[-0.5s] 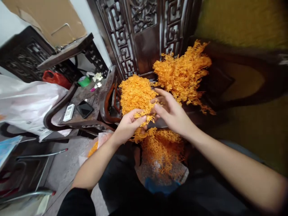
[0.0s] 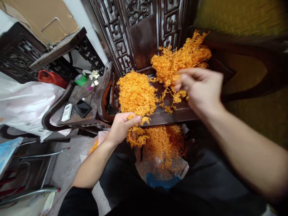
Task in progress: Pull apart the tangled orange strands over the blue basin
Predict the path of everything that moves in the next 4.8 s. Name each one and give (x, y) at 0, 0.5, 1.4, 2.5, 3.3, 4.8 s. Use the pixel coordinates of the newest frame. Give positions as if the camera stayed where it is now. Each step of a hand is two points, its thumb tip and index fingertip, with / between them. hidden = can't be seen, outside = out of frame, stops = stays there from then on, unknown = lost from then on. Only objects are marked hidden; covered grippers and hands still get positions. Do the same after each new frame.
orange plastic flower strand: (137, 131) (142, 137) (144, 137) (145, 139) (141, 127) (146, 129)
left hand: (142, 116)/(140, 124) (149, 121)/(147, 129) (154, 127)/(150, 134) (152, 125)/(152, 130) (147, 111)/(142, 116) (142, 102)/(136, 109)
right hand: (177, 79)/(177, 77) (154, 103)/(148, 97) (176, 80)/(178, 89) (186, 77)/(191, 86) (143, 120)/(154, 125) (152, 117)/(146, 118)

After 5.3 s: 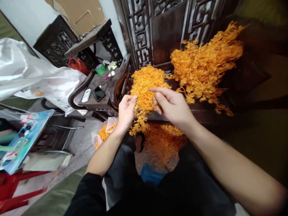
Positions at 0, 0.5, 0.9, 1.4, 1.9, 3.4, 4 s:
orange plastic flower strand: (139, 119) (140, 123) (153, 115) (146, 111) (159, 116) (131, 134) (139, 125)
left hand: (138, 94)/(134, 101) (134, 91)/(132, 98) (149, 99)/(146, 97) (153, 109)/(149, 102) (151, 108)/(146, 109) (141, 112)/(138, 115) (134, 93)/(134, 100)

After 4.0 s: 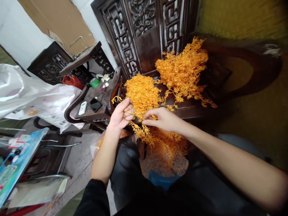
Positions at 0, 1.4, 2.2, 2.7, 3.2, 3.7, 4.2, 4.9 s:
orange plastic flower strand: (139, 126) (145, 127) (141, 123) (141, 120) (152, 113) (142, 114) (139, 119) (153, 120)
left hand: (129, 98)/(130, 103) (139, 103)/(138, 109) (126, 95)/(128, 101) (127, 92)/(131, 97) (131, 91)/(134, 95) (119, 93)/(122, 95) (124, 93)/(128, 96) (162, 109)/(159, 103)
right hand: (143, 121)/(142, 120) (140, 112)/(142, 122) (168, 93)/(167, 92) (144, 115)/(143, 112) (177, 78)/(177, 89) (156, 107)/(161, 105) (139, 125)/(139, 113) (154, 100)/(152, 101)

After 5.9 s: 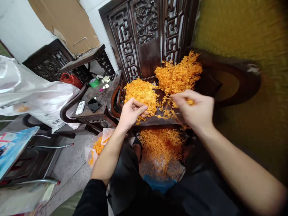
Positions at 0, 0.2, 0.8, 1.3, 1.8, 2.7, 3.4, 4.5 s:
orange plastic flower strand: (158, 114) (155, 114) (149, 121) (158, 116) (161, 126) (154, 125) (148, 136) hidden
left hand: (150, 106)/(141, 106) (155, 108)/(145, 109) (152, 109)/(140, 105) (161, 113)/(154, 107) (161, 114)/(157, 121) (155, 125)/(152, 130) (143, 136)/(139, 140) (150, 122)/(149, 127)
right hand: (164, 102)/(165, 102) (152, 112)/(154, 111) (183, 87)/(183, 93) (157, 106)/(157, 98) (180, 84)/(180, 90) (166, 96)/(167, 93) (161, 93)/(164, 99) (154, 91)/(154, 86)

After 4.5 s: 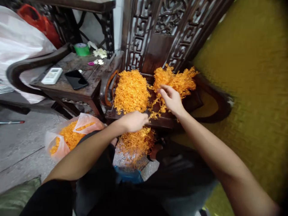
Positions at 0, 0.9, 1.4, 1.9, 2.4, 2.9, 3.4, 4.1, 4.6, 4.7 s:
orange plastic flower strand: (154, 114) (153, 122) (155, 122) (150, 114) (153, 123) (156, 118) (144, 120) (145, 119) (145, 118) (141, 118)
left hand: (146, 122)/(143, 127) (158, 109)/(149, 108) (159, 121)/(153, 119) (151, 115)/(147, 115) (155, 124)/(150, 123) (157, 120)/(151, 119) (158, 111)/(149, 111) (158, 107)/(148, 111) (153, 106)/(144, 105) (148, 102)/(139, 101)
right hand: (160, 91)/(158, 85) (161, 121)/(157, 120) (163, 109)/(161, 113) (176, 102)/(170, 103) (198, 95)/(196, 105) (173, 110)/(167, 110) (192, 96)/(188, 100) (168, 104)/(167, 102) (162, 102)/(164, 109) (168, 99)/(169, 106)

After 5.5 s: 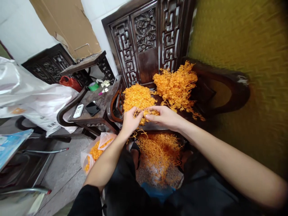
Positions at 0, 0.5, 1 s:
orange plastic flower strand: (141, 119) (140, 126) (143, 121)
right hand: (144, 115)/(142, 114) (166, 102)/(162, 104) (147, 117)/(146, 116)

